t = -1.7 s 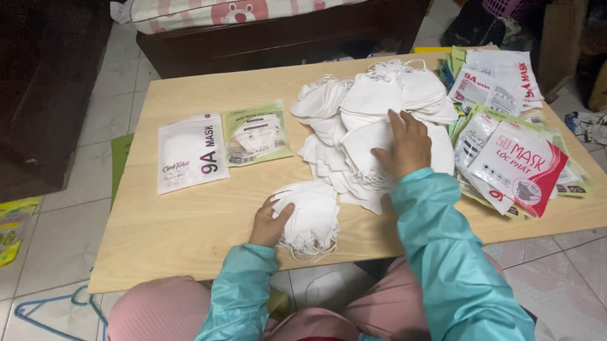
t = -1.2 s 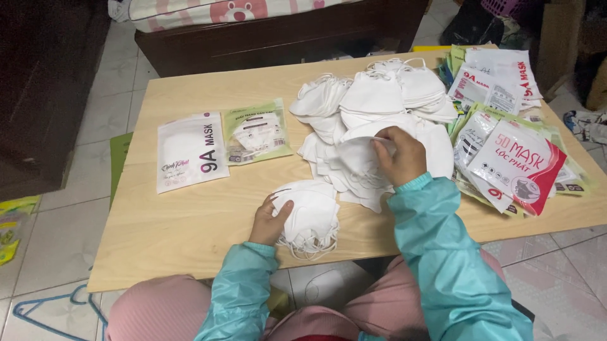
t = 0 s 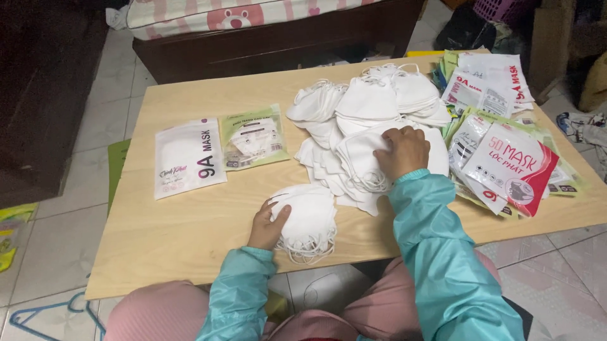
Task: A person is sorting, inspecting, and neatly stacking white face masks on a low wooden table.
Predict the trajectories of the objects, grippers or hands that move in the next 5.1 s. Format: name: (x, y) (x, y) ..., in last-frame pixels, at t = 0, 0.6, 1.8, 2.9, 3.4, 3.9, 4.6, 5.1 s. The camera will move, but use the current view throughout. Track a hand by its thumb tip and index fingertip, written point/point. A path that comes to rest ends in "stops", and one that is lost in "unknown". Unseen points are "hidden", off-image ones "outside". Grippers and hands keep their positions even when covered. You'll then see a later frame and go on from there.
white face mask: (368, 152) (369, 160) (307, 204) hidden hidden hidden hidden hidden
white face mask: hidden hidden (370, 150) (348, 161) (310, 213) hidden hidden hidden
white face mask: hidden hidden hidden hidden (376, 142) (369, 151) (311, 208) (309, 213)
left hand: (291, 205)/(292, 205) (282, 207)/(288, 199) (278, 200)/(270, 185) (294, 210)/(298, 206) (296, 211)/(294, 206) (297, 212)/(299, 205) (293, 209)/(297, 211) (295, 208)/(294, 213)
right hand: (380, 154)/(386, 139) (391, 145)/(401, 137) (324, 184)/(322, 176) (362, 156)/(370, 146) (351, 169)/(353, 159) (380, 157)/(394, 136) (326, 197)/(330, 185) (377, 159)/(383, 145)

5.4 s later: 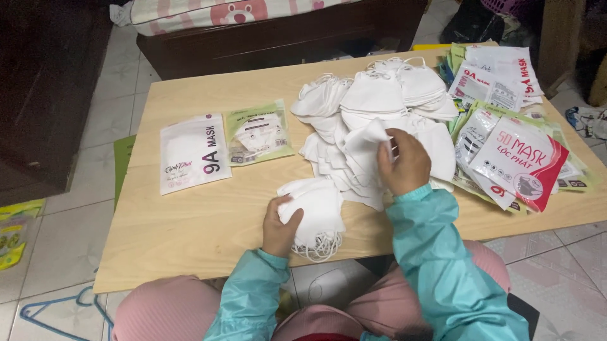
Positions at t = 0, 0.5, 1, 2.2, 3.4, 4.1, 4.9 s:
thick stack of white masks: (313, 214) (309, 211) (307, 213) (313, 213) (317, 214) (319, 214) (300, 198)
white face mask: (367, 147) (309, 201) hidden hidden hidden hidden hidden
white face mask: hidden hidden hidden hidden hidden (378, 149) (309, 194)
left hand: (301, 210)/(289, 197) (299, 205)/(299, 203) (303, 206)/(303, 205) (299, 207)/(279, 184) (298, 207)/(292, 198) stops
right hand: (384, 147)/(389, 132) (319, 212)/(316, 198) (372, 171)/(374, 161) (372, 162)/(372, 154) (366, 168)/(365, 161) (361, 172)/(368, 155) (296, 229)/(299, 217)

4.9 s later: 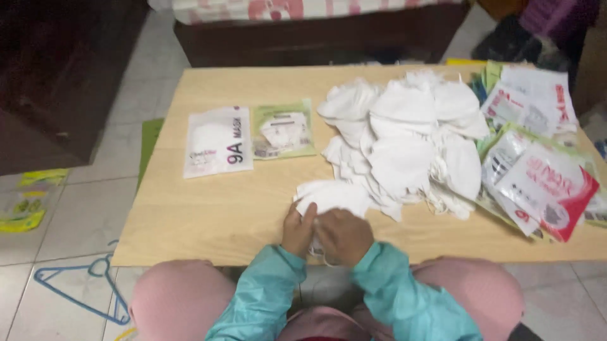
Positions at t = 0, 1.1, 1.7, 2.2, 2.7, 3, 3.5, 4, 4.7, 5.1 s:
thick stack of white masks: (331, 204) (340, 221) (342, 217) (331, 216) (403, 186) (449, 143) (438, 135) stops
smaller stack of white masks: hidden hidden hidden hidden (282, 188) (298, 193) (304, 205) (296, 195) (311, 208) (287, 194)
white face mask: (400, 161) (400, 177) (337, 204) hidden hidden hidden hidden hidden hidden hidden
white face mask: hidden hidden hidden hidden hidden hidden (470, 147) (394, 160) (320, 207) (333, 216)
left hand: (314, 205)/(311, 199) (317, 209)/(306, 193) (309, 206)/(310, 206) (290, 200)/(293, 191) (257, 193)/(259, 185) (276, 193)/(278, 188) (283, 197)/(284, 171) (278, 185)/(281, 175) (307, 201)/(304, 188) (270, 183)/(269, 175)
right hand: (316, 233)/(320, 221) (383, 194)/(385, 193) (366, 202)/(376, 191) (332, 220)/(353, 198) (392, 188)/(414, 176) (437, 154)/(476, 140) (457, 146)/(466, 139) (433, 141)/(437, 136) (338, 188)/(339, 185) (331, 211)/(331, 181)

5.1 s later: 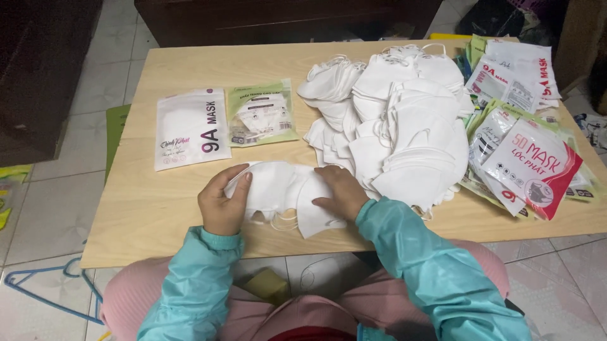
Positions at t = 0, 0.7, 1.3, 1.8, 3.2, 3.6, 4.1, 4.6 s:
smaller stack of white masks: (267, 188) (271, 187) (255, 180) (294, 202) (274, 191) (280, 193) (287, 198) (290, 207)
white face mask: (297, 185) (299, 189) (300, 193) (293, 208) hidden hidden hidden hidden
white face mask: (318, 207) (304, 183) (256, 178) hidden hidden hidden hidden hidden
white face mask: hidden hidden hidden (407, 187) hidden (400, 194) (360, 185) (295, 207)
left hand: (248, 176)/(246, 167) (265, 184)/(265, 171) (236, 181)/(244, 173) (285, 195)/(281, 185) (263, 190)/(239, 157) (268, 192)/(266, 171) (272, 189)/(278, 179) (278, 197)/(274, 178)
right hand: (316, 201)/(314, 169) (329, 178)/(331, 171) (314, 195)/(318, 184) (305, 194)/(308, 187) (383, 186)/(386, 166) (414, 183)/(414, 179) (380, 169)/(380, 158) (374, 177)/(374, 165)

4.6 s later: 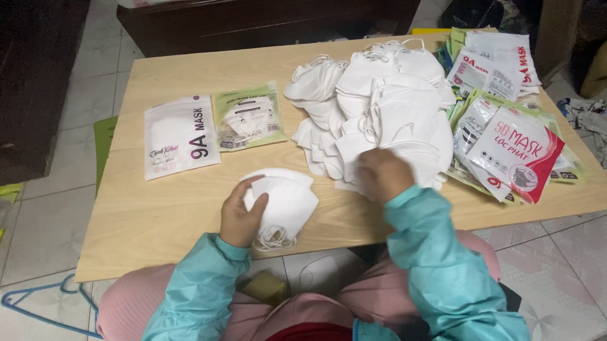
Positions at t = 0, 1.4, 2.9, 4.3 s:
white face mask: hidden (390, 175) (291, 198) hidden
white face mask: hidden hidden (400, 180) (391, 165)
left hand: (267, 196)/(261, 177) (266, 195)/(269, 191) (262, 190)/(265, 188) (264, 194)/(261, 178)
right hand: (361, 170)/(360, 159) (395, 176)/(395, 156) (317, 191)/(322, 180) (403, 158)/(409, 154)

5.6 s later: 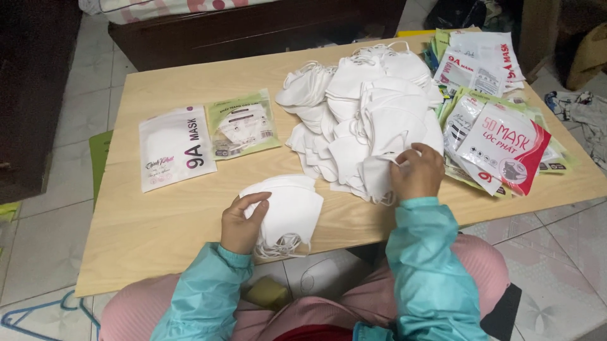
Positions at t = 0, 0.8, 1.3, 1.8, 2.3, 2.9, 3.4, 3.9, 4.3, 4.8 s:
smaller stack of white masks: (285, 212) (276, 209) (299, 203) (297, 208) (298, 204) (285, 191) stops
white face mask: (381, 175) (279, 198) hidden hidden hidden hidden hidden hidden hidden hidden
left hand: (268, 203)/(269, 194) (257, 197)/(239, 178) (276, 221)/(283, 191) (292, 253)/(290, 206) (301, 217)/(294, 193) (286, 197)/(269, 187) (284, 199)/(273, 181) (286, 197)/(272, 184) (284, 207)/(272, 191) (274, 194)/(270, 181)
right hand: (393, 165)/(399, 164) (315, 211)/(313, 176) (313, 211)/(317, 196) (315, 211)/(319, 197) (318, 220)/(320, 205) (461, 288)/(464, 259) (462, 249)/(468, 241) (546, 236)/(561, 223) (378, 200)/(371, 176) (318, 206)/(317, 164)

